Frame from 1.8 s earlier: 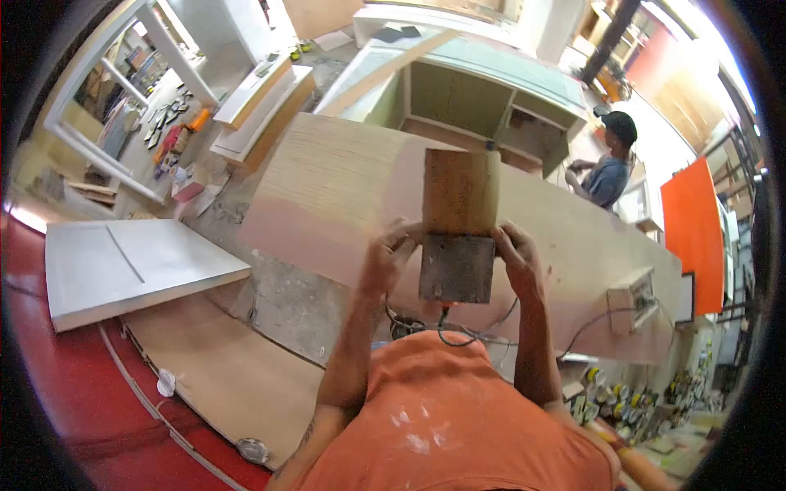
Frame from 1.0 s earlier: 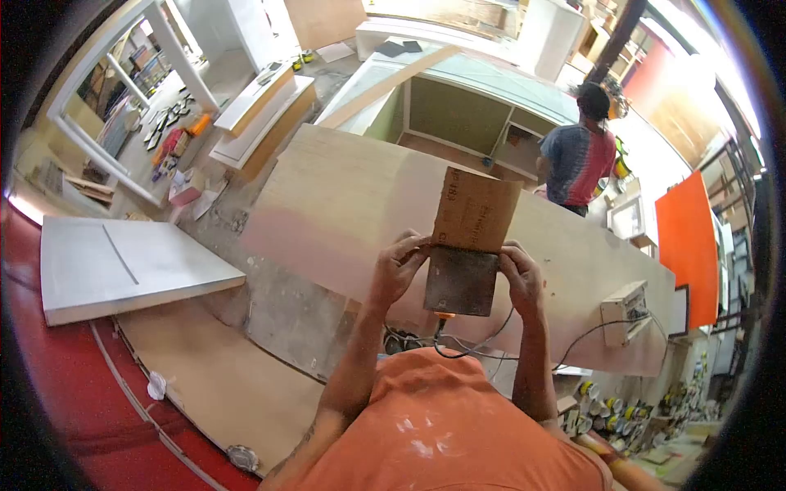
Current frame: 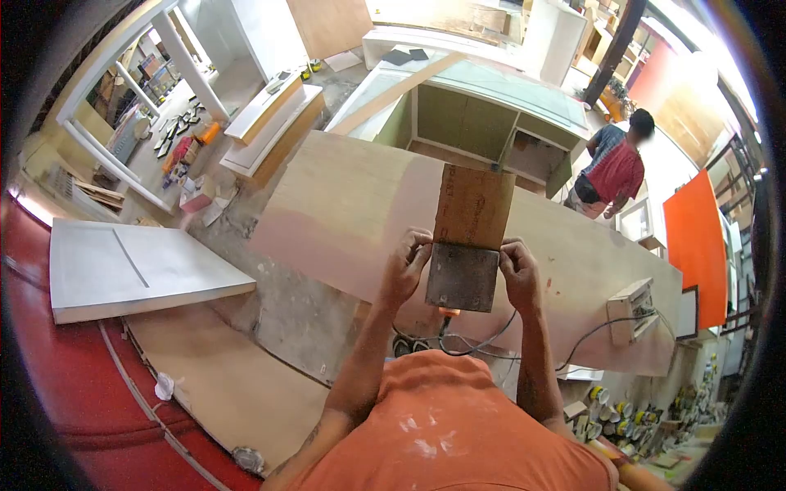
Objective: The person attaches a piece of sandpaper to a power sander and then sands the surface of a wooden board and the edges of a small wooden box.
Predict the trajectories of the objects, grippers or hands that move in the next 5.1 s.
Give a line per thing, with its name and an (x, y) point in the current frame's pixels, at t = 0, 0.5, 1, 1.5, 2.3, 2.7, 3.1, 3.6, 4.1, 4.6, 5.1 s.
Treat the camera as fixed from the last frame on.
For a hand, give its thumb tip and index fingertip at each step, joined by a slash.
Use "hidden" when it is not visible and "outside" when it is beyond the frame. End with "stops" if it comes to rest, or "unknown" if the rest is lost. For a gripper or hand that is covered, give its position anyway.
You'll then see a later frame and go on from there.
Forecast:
sandpaper sheet: (474, 207) (470, 206) (468, 206) (471, 205) (464, 206) (467, 207) (471, 206) (472, 208) (471, 207) (474, 209) (465, 282)
left hand: (428, 244)/(432, 244) (426, 244)/(429, 243) (424, 245)/(427, 245) (421, 244)/(425, 241) (437, 256)/(432, 250) (422, 247)/(428, 243) (426, 243)/(431, 243) (427, 244)/(432, 245) (434, 256)/(432, 245) (438, 257)/(433, 246) (430, 272)/(445, 246)
right hand: (499, 251)/(496, 253) (498, 252)/(494, 255) (498, 254)/(493, 254) (499, 254)/(493, 250) (488, 254)/(491, 254) (492, 257)/(491, 255) (501, 254)/(494, 253) (501, 255)/(496, 253) (492, 257)/(491, 255) (493, 256)/(495, 256) (482, 276)/(481, 254)

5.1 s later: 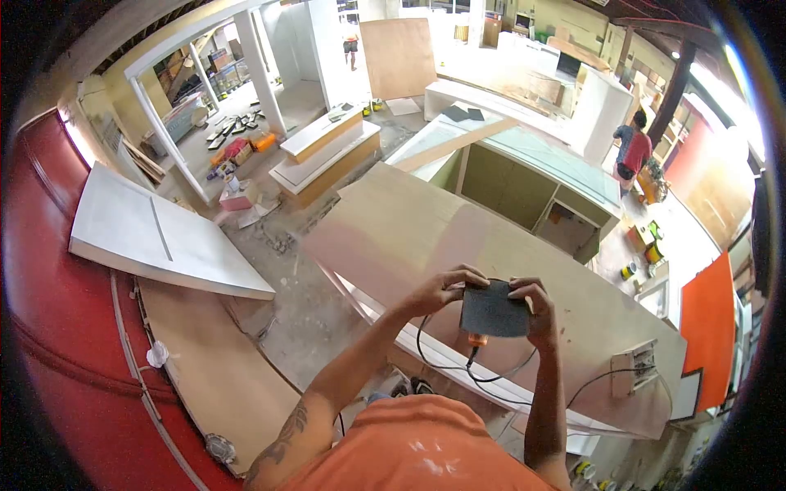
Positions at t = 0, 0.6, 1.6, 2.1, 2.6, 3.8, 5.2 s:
sandpaper sheet: (495, 308) (493, 303) (506, 299) (507, 300) (503, 298) (501, 300) (515, 304)
left hand: (467, 296)/(484, 276) (460, 316)/(487, 297) (484, 299)/(498, 296) (493, 299)/(499, 292) (494, 298)/(497, 291) (480, 302)/(491, 296) (514, 308)/(517, 305)
right hand: (510, 305)/(512, 286) (510, 331)/(502, 306) (520, 313)/(517, 300) (522, 309)/(522, 298) (510, 307)/(508, 297) (516, 306)/(511, 298) (525, 322)/(518, 330)

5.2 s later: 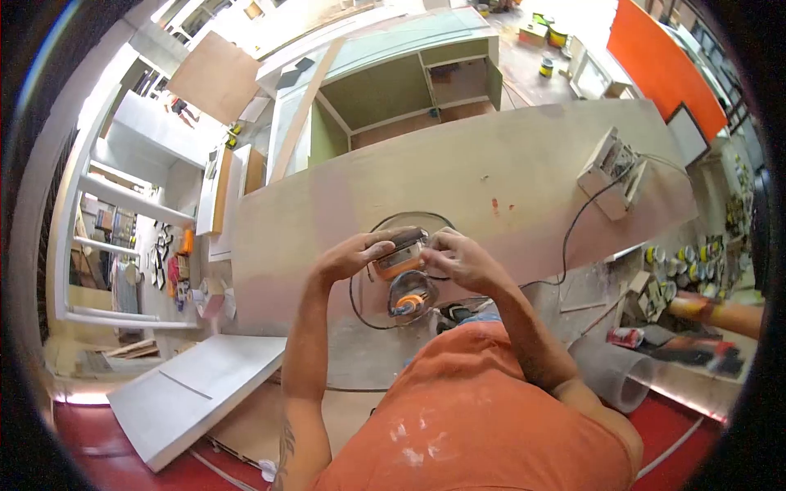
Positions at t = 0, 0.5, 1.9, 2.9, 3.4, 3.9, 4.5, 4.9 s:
orange corded power sander: (404, 269) (407, 268) (319, 366) (338, 248) (323, 229) (315, 236) (298, 212) (288, 218)
left hand: (398, 249)/(409, 233) (398, 247)/(409, 231) (342, 345)/(338, 331) (411, 360)/(407, 344) (306, 288)/(301, 280) (309, 279)/(301, 271) (316, 277)/(298, 266) (312, 277)/(289, 267)
right hand: (426, 248)/(430, 256) (428, 252)/(426, 225) (288, 386)/(288, 340) (349, 255)/(316, 201) (325, 227)/(301, 191) (312, 234)/(289, 202) (285, 207)/(279, 182) (276, 213)/(272, 188)

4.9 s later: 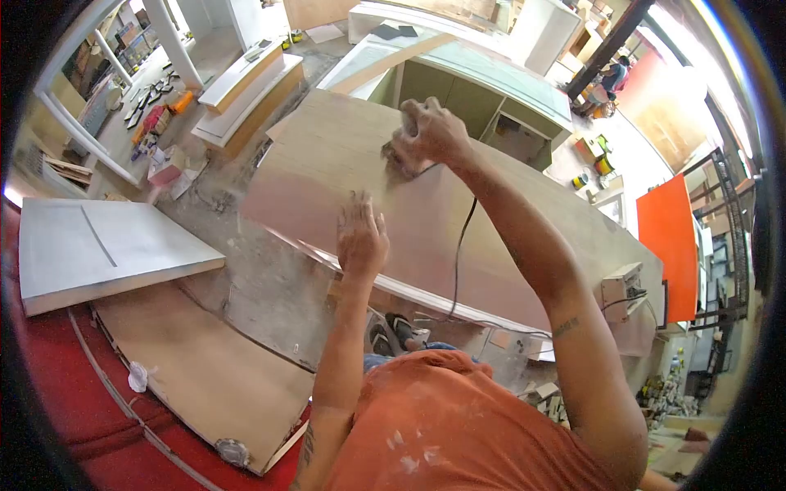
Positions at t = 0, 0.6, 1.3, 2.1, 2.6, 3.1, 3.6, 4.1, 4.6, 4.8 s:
orange corded power sander: (407, 147) (441, 133) (422, 158) (433, 141) (425, 124) (450, 169) (458, 147) (438, 131) (437, 135) (451, 136)
left hand: (382, 217)/(366, 191) (399, 231)/(404, 212) (371, 218)/(368, 202) (392, 227)/(395, 208) (406, 234)/(408, 213) (389, 223)/(374, 193) stops
right hand: (403, 134)/(412, 109) (433, 121)/(441, 99) (435, 155)/(414, 133) (442, 140)/(423, 116) (418, 109)/(423, 90) (446, 152)/(449, 129) (459, 141)/(450, 121) (442, 128)/(428, 109) (445, 130)/(432, 111) (453, 130)/(443, 111)

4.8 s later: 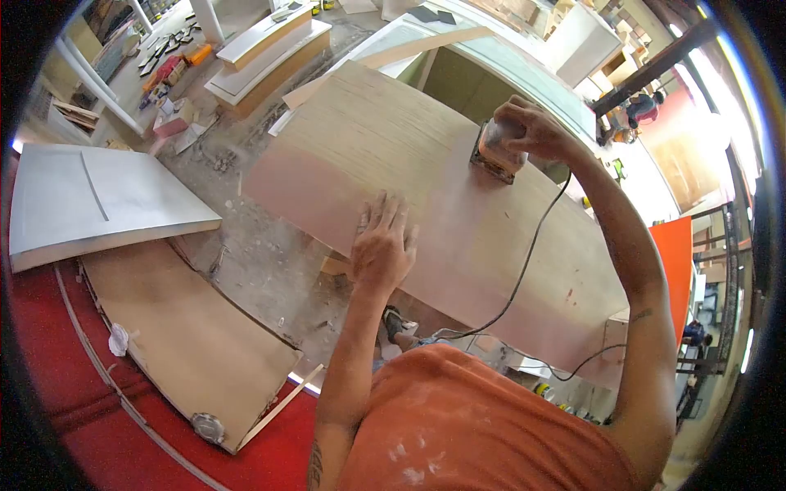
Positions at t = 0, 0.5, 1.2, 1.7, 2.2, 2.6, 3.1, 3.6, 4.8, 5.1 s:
orange corded power sander: (500, 149) (466, 210) (483, 157) (466, 151) (449, 186) (423, 213) (413, 219) (409, 209) (432, 256) (483, 182)
left hand: (414, 229)/(403, 200) (420, 227)/(409, 191) (421, 233)/(419, 206) (413, 226)/(408, 195) (406, 226)/(393, 191) (389, 227)/(366, 189) (326, 182)/(315, 156) (328, 186)/(321, 163) (378, 253)/(383, 246) (410, 232)/(415, 219)
right hand: (504, 143)/(496, 119) (461, 206)/(462, 177) (482, 143)/(486, 121) (470, 127)/(478, 108) (449, 165)/(458, 142) (420, 191)/(431, 168) (409, 197)/(421, 171) (409, 183)/(416, 161) (431, 235)/(437, 207) (486, 155)/(496, 138)

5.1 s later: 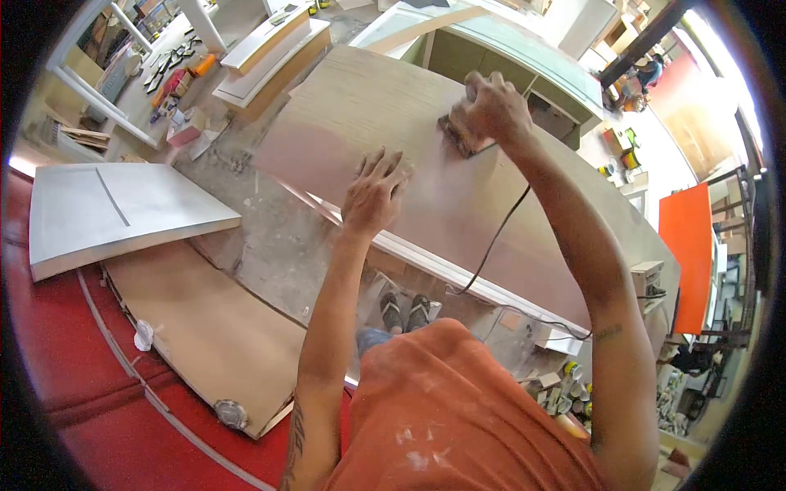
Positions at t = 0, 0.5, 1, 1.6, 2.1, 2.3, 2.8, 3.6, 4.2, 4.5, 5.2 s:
orange corded power sander: (467, 126) (441, 196) (445, 186) (443, 150) (435, 153) (432, 162) (441, 101) (476, 108) (460, 139) (451, 189) (439, 185)
left hand: (402, 178)/(406, 166) (371, 172)/(375, 150) (376, 172)/(379, 155) (377, 172)/(379, 159) (377, 173)/(379, 158) (378, 172)/(378, 156) (379, 171)/(383, 157) (468, 241)/(463, 204) (413, 244)/(423, 228) (389, 238)/(403, 212) (400, 225)/(396, 188)
right hand: (465, 100)/(474, 85) (437, 184)/(440, 160) (444, 189)/(440, 163) (448, 144)/(437, 123) (441, 141)/(432, 122) (440, 153)/(429, 134) (434, 79)/(439, 62) (472, 82)/(478, 67) (457, 116)/(466, 99) (451, 172)/(458, 149) (440, 167)/(447, 143)

